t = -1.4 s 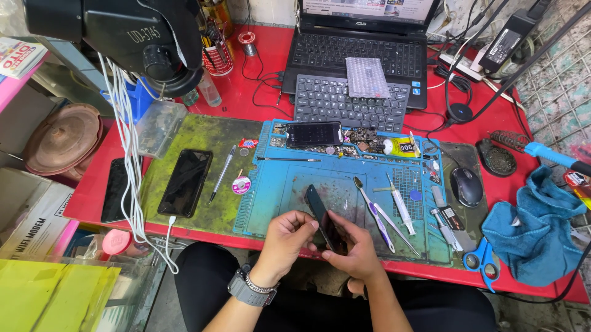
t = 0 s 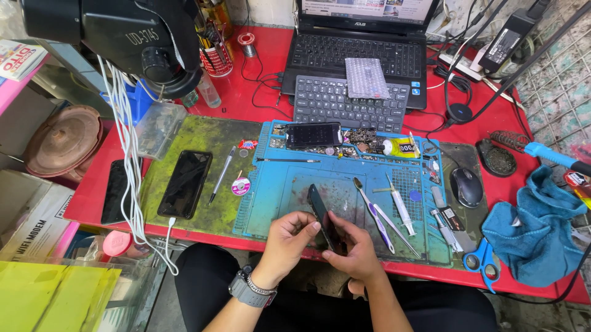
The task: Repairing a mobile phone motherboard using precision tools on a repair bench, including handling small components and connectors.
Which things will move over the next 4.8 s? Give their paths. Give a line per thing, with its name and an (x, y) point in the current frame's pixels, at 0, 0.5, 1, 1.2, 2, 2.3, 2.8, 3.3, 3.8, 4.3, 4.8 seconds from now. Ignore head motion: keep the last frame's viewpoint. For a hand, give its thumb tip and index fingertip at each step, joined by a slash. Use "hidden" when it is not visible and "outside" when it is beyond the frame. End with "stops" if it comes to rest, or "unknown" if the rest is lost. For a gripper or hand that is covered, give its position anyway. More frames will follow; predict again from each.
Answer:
left hand: (318, 224)/(317, 229) (320, 225)/(319, 226) (320, 224)/(319, 228) (321, 225)/(319, 230) (323, 220)/(327, 220) (326, 221)/(328, 222) (328, 222)/(329, 226) (332, 221)/(321, 228) (331, 222)/(317, 228) (333, 225)/(327, 222) (327, 226)/(323, 223)

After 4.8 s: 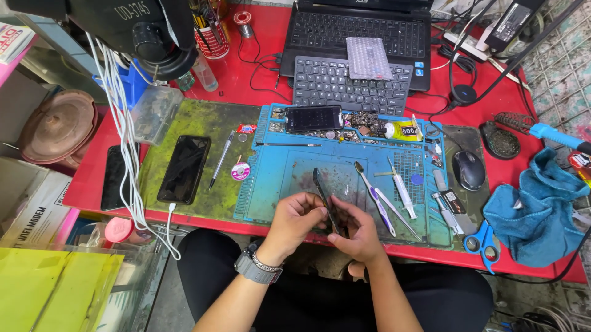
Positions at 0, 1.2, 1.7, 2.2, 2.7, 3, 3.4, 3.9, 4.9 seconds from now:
left hand: (329, 210)/(326, 207) (326, 210)/(323, 208) (323, 212)/(319, 209) (325, 212)/(320, 209) (327, 215)/(321, 209) (327, 214)/(321, 208) (326, 214)/(321, 209) (326, 215)/(320, 210) (318, 213)/(326, 206)

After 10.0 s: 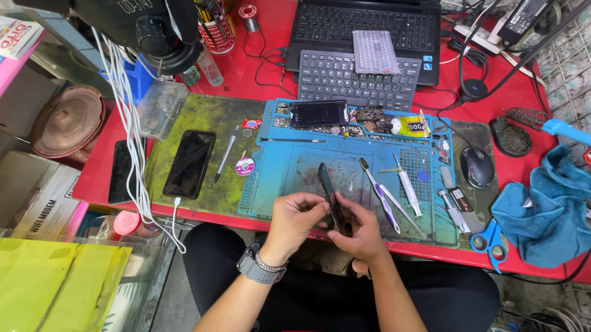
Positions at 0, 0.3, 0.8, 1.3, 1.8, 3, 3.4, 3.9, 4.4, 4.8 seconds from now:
opened phone with orange flex cables: (332, 198) (333, 198) (336, 194) (359, 195) (363, 212) (337, 204) (340, 208) (329, 210) (323, 258) (324, 260)
left hand: (330, 205)/(328, 201) (332, 206)/(330, 202) (336, 200)/(335, 196) (355, 207)/(360, 187) (362, 191)/(358, 190) (316, 169)/(327, 162) (333, 195)/(333, 184) (316, 202)/(311, 196) (323, 244)/(325, 239) (323, 245)/(325, 243)
right hand: (328, 232)/(337, 192) (329, 232)/(338, 193) (333, 229)/(340, 195) (379, 216)/(348, 202) (387, 213)/(352, 203) (366, 204)/(342, 203) (352, 213)/(335, 213) (345, 211)/(341, 206) (328, 251)/(334, 223) (334, 252)/(334, 240)

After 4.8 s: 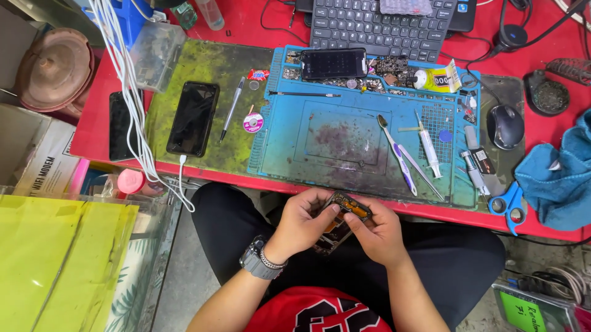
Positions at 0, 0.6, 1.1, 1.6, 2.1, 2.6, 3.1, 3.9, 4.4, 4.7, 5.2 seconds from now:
opened phone with orange flex cables: (338, 222) (330, 228) (319, 207) (304, 187) (313, 172) (341, 215) (317, 140) (329, 62) (338, 61) stops
purple and white toothbrush: (398, 153) (398, 153) (398, 153) (429, 150) stops
thin black pry tool: (304, 94) (304, 94) (304, 94) (304, 94) (304, 94) (304, 94) (304, 94) (304, 94) (304, 94) (495, 151) outside
left hand: (338, 206)/(340, 205) (324, 206)/(326, 214) (303, 184)/(304, 187) (289, 180)/(282, 167) (298, 179)/(273, 169) (324, 205)/(330, 207) (305, 152)/(307, 151) (292, 152)/(284, 144) (294, 148)/(288, 142) (305, 152)/(300, 147) outside
right hand: (347, 214)/(347, 202) (339, 219)/(337, 217) (368, 201)/(370, 191) (431, 164)/(440, 154) (344, 196)/(352, 170) (353, 178)/(350, 166) (323, 166)/(338, 125) (340, 85)/(335, 49) (318, 104)/(317, 102) (462, 143)/(465, 138) outside

